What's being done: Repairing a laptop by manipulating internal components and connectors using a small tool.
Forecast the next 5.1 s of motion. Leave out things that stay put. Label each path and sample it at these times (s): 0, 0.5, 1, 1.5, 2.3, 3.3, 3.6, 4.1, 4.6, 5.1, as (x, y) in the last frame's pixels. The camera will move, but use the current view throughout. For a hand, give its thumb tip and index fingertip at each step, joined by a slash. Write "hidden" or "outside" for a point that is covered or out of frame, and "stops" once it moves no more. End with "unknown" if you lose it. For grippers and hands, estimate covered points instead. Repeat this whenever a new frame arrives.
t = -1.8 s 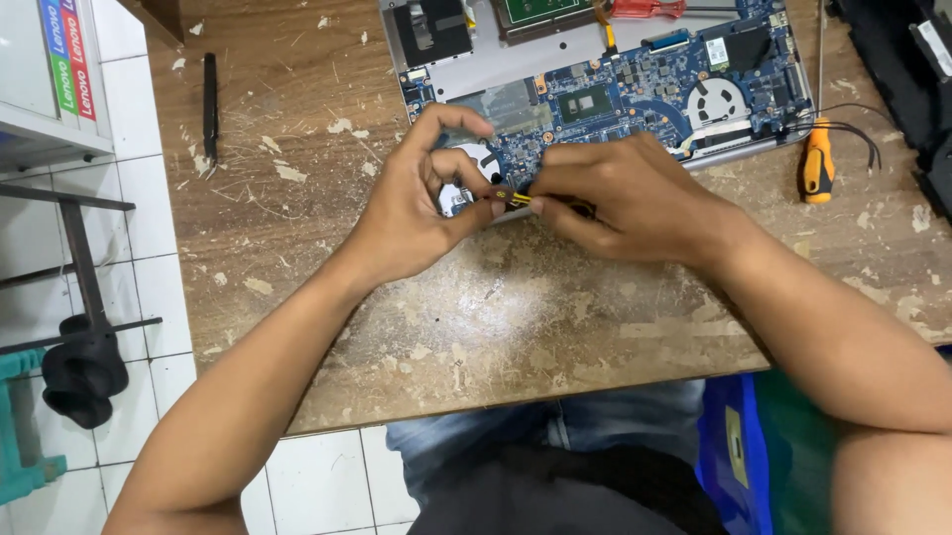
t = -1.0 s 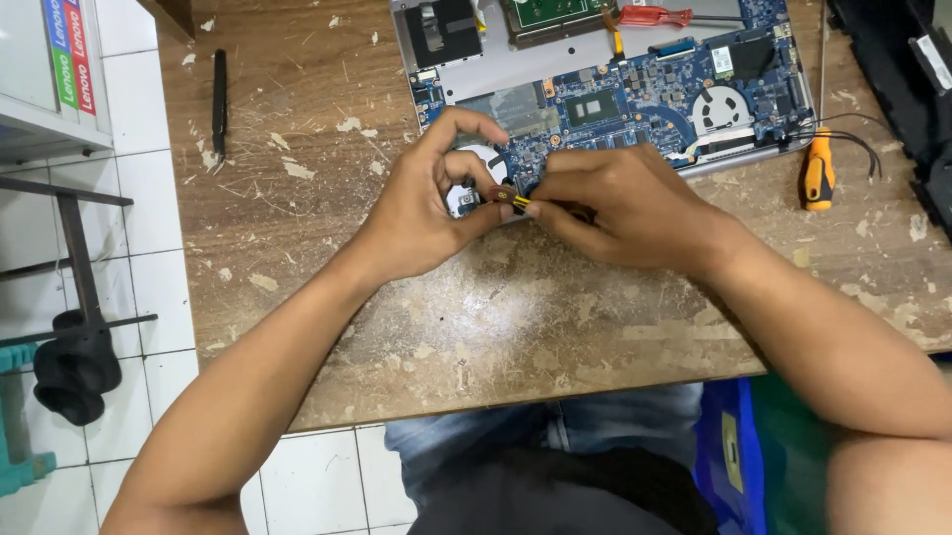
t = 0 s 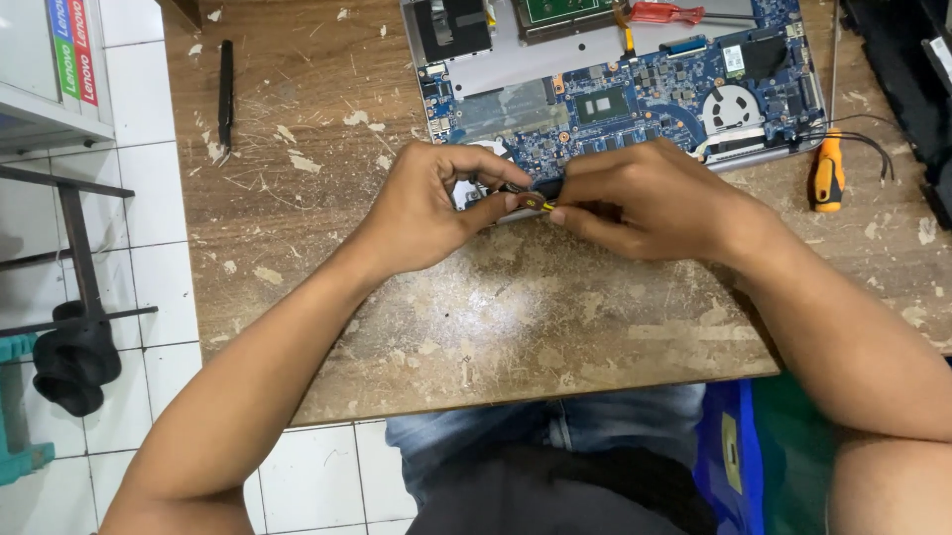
left hand: (512, 202)/(529, 180) (510, 200)/(525, 182) (509, 201)/(525, 182) (511, 202)/(526, 181) (509, 204)/(523, 183) (515, 212)/(533, 155) (515, 218)/(533, 156) (518, 219)/(530, 142) (516, 220)/(530, 138) (516, 220)/(530, 133)
right hand: (558, 213)/(559, 221) (557, 212)/(554, 221) (556, 216)/(556, 230) (556, 216)/(564, 229) (565, 219)/(576, 237) (551, 211)/(550, 223) (553, 213)/(556, 226) (552, 210)/(551, 224) (541, 207)/(545, 223) (537, 208)/(557, 226)

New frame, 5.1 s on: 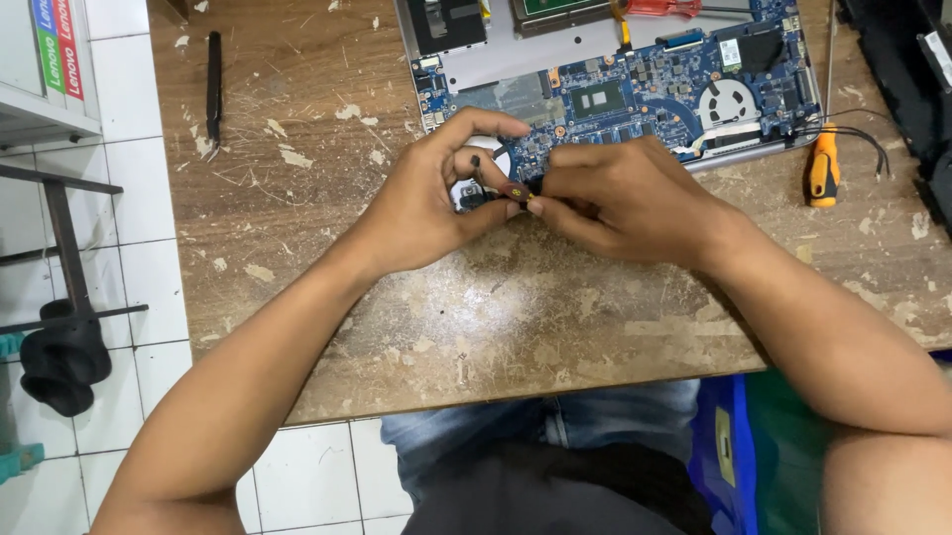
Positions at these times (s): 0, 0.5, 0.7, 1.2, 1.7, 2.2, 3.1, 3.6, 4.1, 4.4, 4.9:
yellow toothbrush: (592, 223) (584, 210) (589, 198) (594, 222) (592, 220) (584, 219) (593, 222) (598, 214) (589, 219) (598, 204) (602, 221)
right hand: (535, 203)/(554, 221) (540, 180)/(562, 203) (550, 161)/(575, 190) (549, 197)/(575, 208) (548, 196)/(572, 209) (536, 191)/(570, 207) (545, 203)/(561, 214) (553, 187)/(580, 204) (548, 200)/(576, 214) (558, 176)/(595, 196) (552, 199)/(573, 212)

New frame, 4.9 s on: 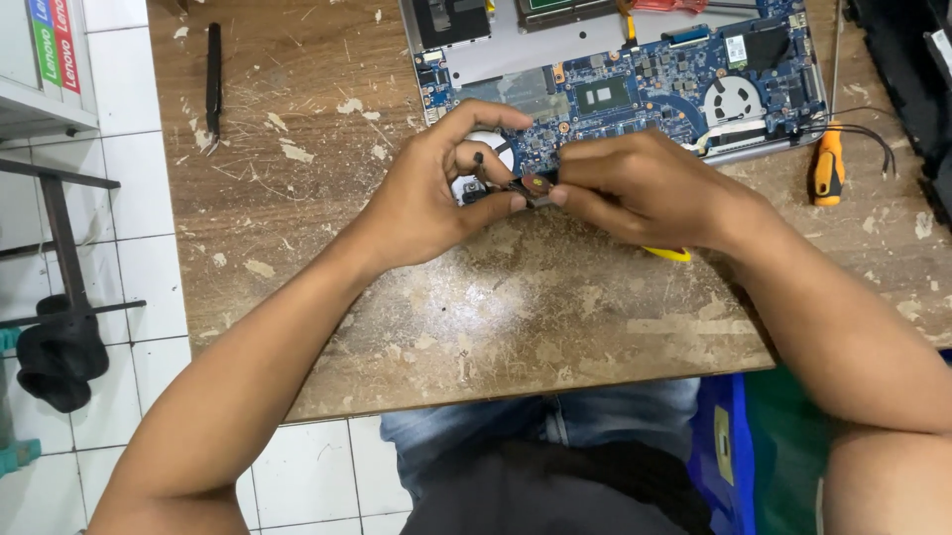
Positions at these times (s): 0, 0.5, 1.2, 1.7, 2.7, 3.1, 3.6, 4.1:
yellow toothbrush: (605, 218) (620, 225) (605, 225) (600, 211) (616, 188) (625, 174) (615, 174) (616, 168)
left hand: (525, 210)/(529, 125) (521, 202)/(523, 120) (511, 183)/(517, 176) (509, 183)/(514, 178) (508, 186)/(514, 180) (510, 188)/(517, 185) (523, 200)/(521, 156) (519, 196)/(495, 163)
right hand: (556, 196)/(576, 209) (562, 207)/(577, 216) (552, 221)/(567, 206) (544, 205)/(573, 193) (556, 186)/(587, 184) (567, 164)/(605, 172) (567, 162)/(576, 164) (573, 151)/(573, 149)

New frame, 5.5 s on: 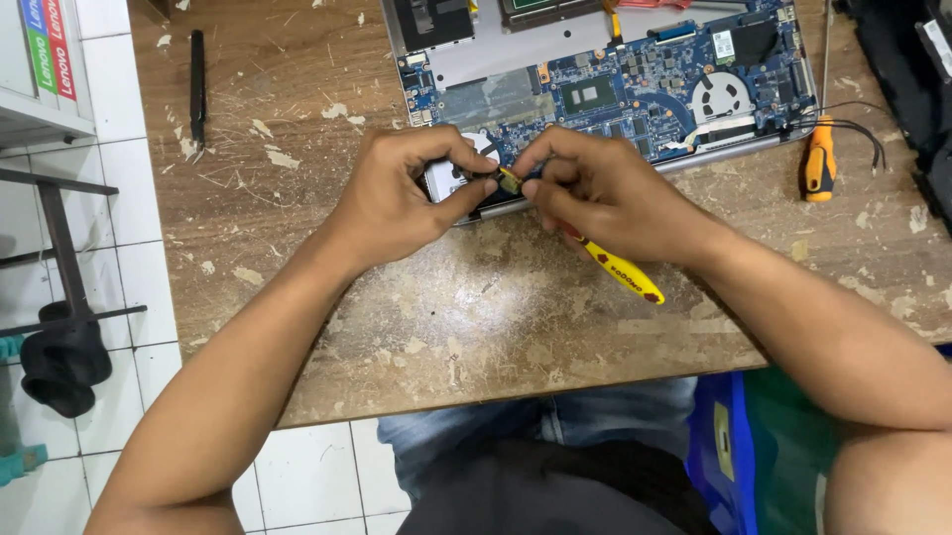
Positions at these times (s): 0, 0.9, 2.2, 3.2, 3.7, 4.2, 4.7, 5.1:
yellow toothbrush: (580, 238) (588, 217) (596, 197) (563, 210) (570, 210) (564, 211) (565, 211) (580, 207)
small black cable connector: (491, 177) (499, 180) (499, 177) (496, 194) stops
left hand: (492, 191)/(491, 178) (497, 195)/(499, 179) (497, 192)/(504, 172) (498, 209)/(488, 133) (496, 201)/(482, 124) (500, 209)/(490, 138) stops
right hand: (531, 191)/(517, 182) (536, 172)/(528, 162) (551, 148)/(547, 130) (515, 190)/(504, 182) (524, 191)/(514, 186) (515, 193)/(504, 184) (516, 195)/(508, 190) (529, 192)/(516, 178)

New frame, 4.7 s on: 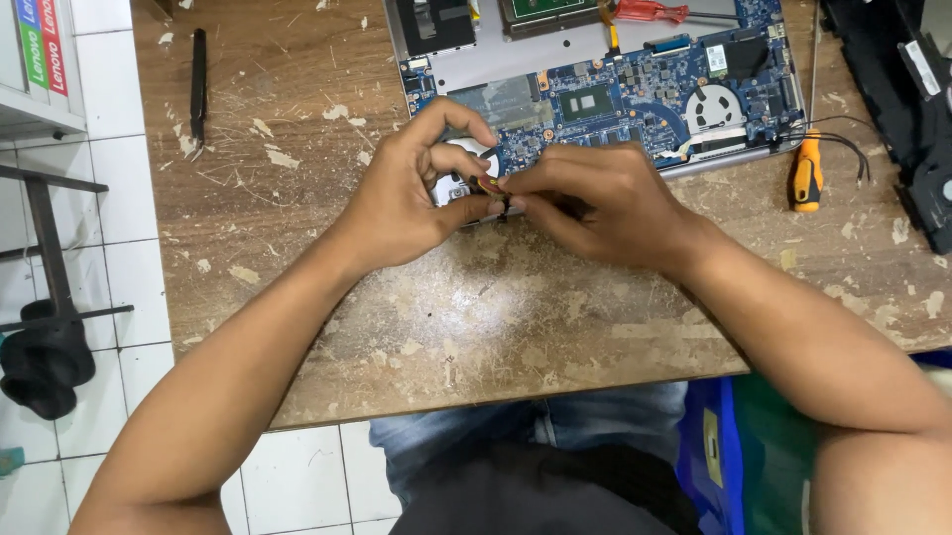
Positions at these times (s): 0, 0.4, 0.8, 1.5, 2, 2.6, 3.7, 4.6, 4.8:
yellow toothbrush: (564, 215) (579, 212) (562, 213) (559, 215) (558, 218) (566, 219) (559, 220) (564, 235) (559, 232)
left hand: (499, 212)/(490, 142) (502, 208)/(488, 136) (497, 211)/(491, 138) (498, 213)/(492, 145) (496, 212)/(493, 147) (496, 215)/(500, 155) stops
right hand: (517, 199)/(509, 194) (529, 196)/(517, 182) (516, 197)/(498, 180) (517, 204)/(497, 186) (522, 209)/(503, 190) (527, 210)/(505, 192) (515, 210)/(493, 190) (532, 219)/(513, 200) (525, 217)/(508, 196)

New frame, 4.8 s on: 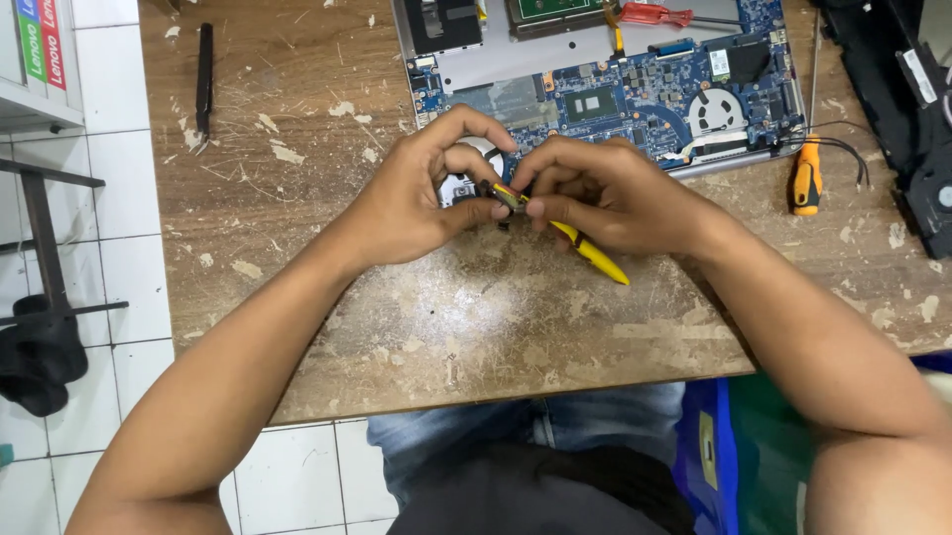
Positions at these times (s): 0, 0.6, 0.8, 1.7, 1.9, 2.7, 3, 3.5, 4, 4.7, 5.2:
yellow toothbrush: (562, 230) (555, 225) (562, 227) (563, 226) (555, 223) (576, 213) (568, 219) (571, 224) (571, 230) (579, 234) (582, 235)
small black cable connector: (501, 210) (502, 205) (501, 207) (502, 209) (502, 208) (502, 196) stops
left hand: (507, 218)/(511, 148) (506, 211)/(511, 147) (507, 211)/(511, 147) (507, 217)/(515, 151) (504, 214)/(513, 152) (507, 208)/(505, 141) (505, 206)/(507, 146) (503, 200)/(507, 175) (506, 202)/(510, 178) stops
right hand: (530, 215)/(513, 194) (523, 208)/(509, 190) (531, 212)/(513, 193) (529, 211)/(509, 190) (521, 203)/(501, 183) (534, 193)/(514, 175) (526, 197)/(507, 180) (532, 201)/(515, 187) (534, 206)/(517, 190) (536, 208)/(522, 195) (539, 211)/(525, 199)

